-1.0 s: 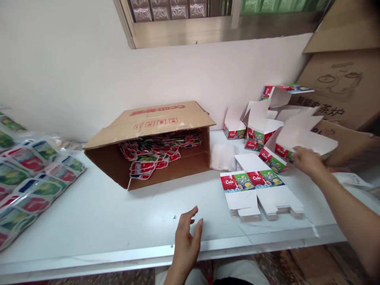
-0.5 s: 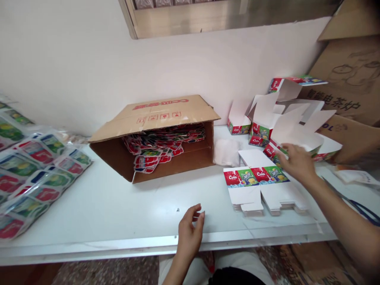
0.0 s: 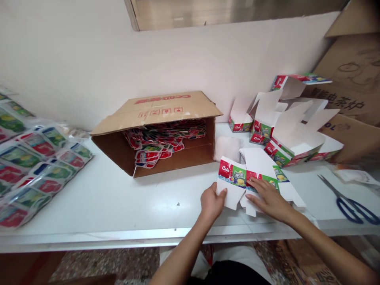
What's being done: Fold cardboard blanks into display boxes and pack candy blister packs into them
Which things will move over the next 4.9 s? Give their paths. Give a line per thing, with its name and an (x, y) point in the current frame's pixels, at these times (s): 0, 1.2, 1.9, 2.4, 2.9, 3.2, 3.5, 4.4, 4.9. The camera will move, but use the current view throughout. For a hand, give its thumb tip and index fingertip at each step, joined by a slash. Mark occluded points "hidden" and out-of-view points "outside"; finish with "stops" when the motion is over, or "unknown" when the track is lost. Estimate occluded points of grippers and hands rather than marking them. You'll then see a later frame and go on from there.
Cola-Sprite printed display box: (248, 180) (185, 201) (188, 208) (197, 202) (195, 191) (199, 190) (203, 190) (198, 190) (198, 201)
left hand: (225, 189)/(223, 186) (186, 226)/(184, 194) (168, 213)/(176, 194) (186, 206)/(180, 184) (188, 194)/(190, 189) (208, 212)/(202, 194) (208, 214)/(206, 197) (210, 217)/(209, 204) (196, 197)/(177, 179)
right hand: (248, 197)/(246, 183) (193, 223)/(184, 186) (198, 190)/(186, 168) (215, 195)/(211, 194) (210, 193)/(213, 202) (212, 192)/(215, 200) (219, 175)/(216, 174) (206, 183)/(213, 174) (206, 193)/(214, 184)

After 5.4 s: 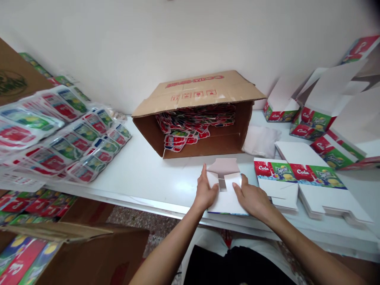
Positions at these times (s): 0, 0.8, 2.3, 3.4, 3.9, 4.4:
Cola-Sprite printed display box: (226, 190) (227, 200) (227, 209) outside outside outside
Cola-Sprite printed display box: (299, 180) (299, 180) (299, 180) (299, 180) (299, 180) (287, 180)
left hand: (215, 185)/(204, 165) (228, 216)/(207, 177) (210, 199)/(210, 184) (230, 201)/(227, 189) (245, 189)/(240, 186) (255, 175)/(253, 173)
right hand: (236, 184)/(243, 176) (226, 184)/(226, 175) (230, 177)/(227, 187) outside (350, 163)/(346, 166) (310, 180)/(309, 171)

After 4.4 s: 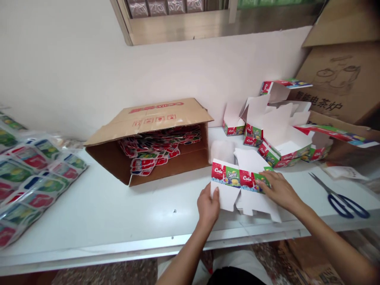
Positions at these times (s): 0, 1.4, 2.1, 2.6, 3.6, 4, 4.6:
Cola-Sprite printed display box: (243, 185) (178, 194) (194, 200) (199, 193) (199, 199) (199, 200) (194, 203)
left hand: (217, 187)/(217, 185) (142, 229)/(148, 206) (189, 215)/(184, 200) (202, 207)/(194, 199) (206, 221)/(196, 203) (206, 224)/(199, 209) (175, 202)/(166, 193)
right hand: (257, 182)/(257, 174) (201, 202)/(194, 174) (207, 197)/(207, 197) (214, 186)/(214, 203) (205, 185)/(209, 180) (204, 187)/(208, 181) (204, 195)/(208, 184)

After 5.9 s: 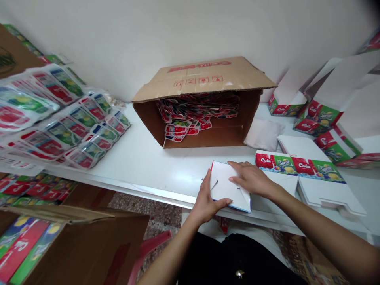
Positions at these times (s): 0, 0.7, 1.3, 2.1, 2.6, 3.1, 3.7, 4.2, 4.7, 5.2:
Cola-Sprite printed display box: (230, 187) (231, 188) (231, 193) (313, 131) outside outside stops
Cola-Sprite printed display box: (299, 173) (299, 173) (299, 173) (299, 173) (299, 173) (292, 172) (253, 168) (239, 179) (228, 181) (230, 168)
left hand: (230, 202)/(209, 170) (231, 204)/(210, 173) (226, 202)/(208, 183) (219, 194)/(210, 174) (218, 190)/(213, 179) (240, 190)/(236, 183) (234, 168)/(236, 164) (234, 193)/(233, 179) (203, 160)/(217, 139) (227, 192)/(226, 174)
right hand: (232, 177)/(229, 162) (225, 178)/(227, 165) (224, 182)/(227, 158) (310, 163)/(297, 165) outside (270, 189)/(280, 169) (247, 192)/(247, 165) (234, 181)/(226, 154) (248, 167)/(245, 144) (249, 175)/(243, 164)

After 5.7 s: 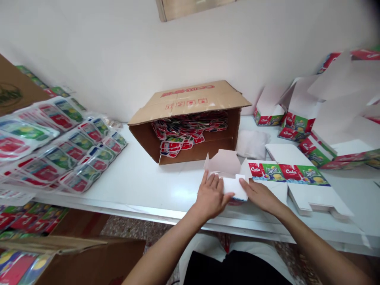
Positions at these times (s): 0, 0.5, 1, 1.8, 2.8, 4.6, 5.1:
Cola-Sprite printed display box: (227, 177) (225, 179) (222, 178) (220, 188) (223, 196) (220, 185) (224, 189)
left hand: (229, 192)/(223, 181) (230, 201)/(222, 183) (227, 200)/(222, 186) (211, 182)/(205, 171) (223, 207)/(203, 178) (196, 214)/(196, 197) (218, 200)/(207, 183)
right hand: (241, 180)/(240, 187) (247, 172)/(240, 172) (235, 173)/(238, 169) (233, 184)/(236, 176) (223, 183)/(223, 175) (246, 267)/(236, 263) (226, 176)/(221, 179)

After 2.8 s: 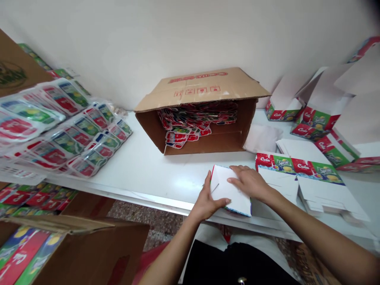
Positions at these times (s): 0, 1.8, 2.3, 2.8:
Cola-Sprite printed display box: (230, 190) (227, 178) (232, 183) (234, 181)
left hand: (230, 201)/(209, 171) (202, 206)/(202, 189) (224, 193)/(213, 176) (222, 192)/(213, 176)
right hand: (230, 177)/(230, 169) (251, 260)/(241, 255) (235, 170)/(228, 172) (236, 188)/(229, 183)

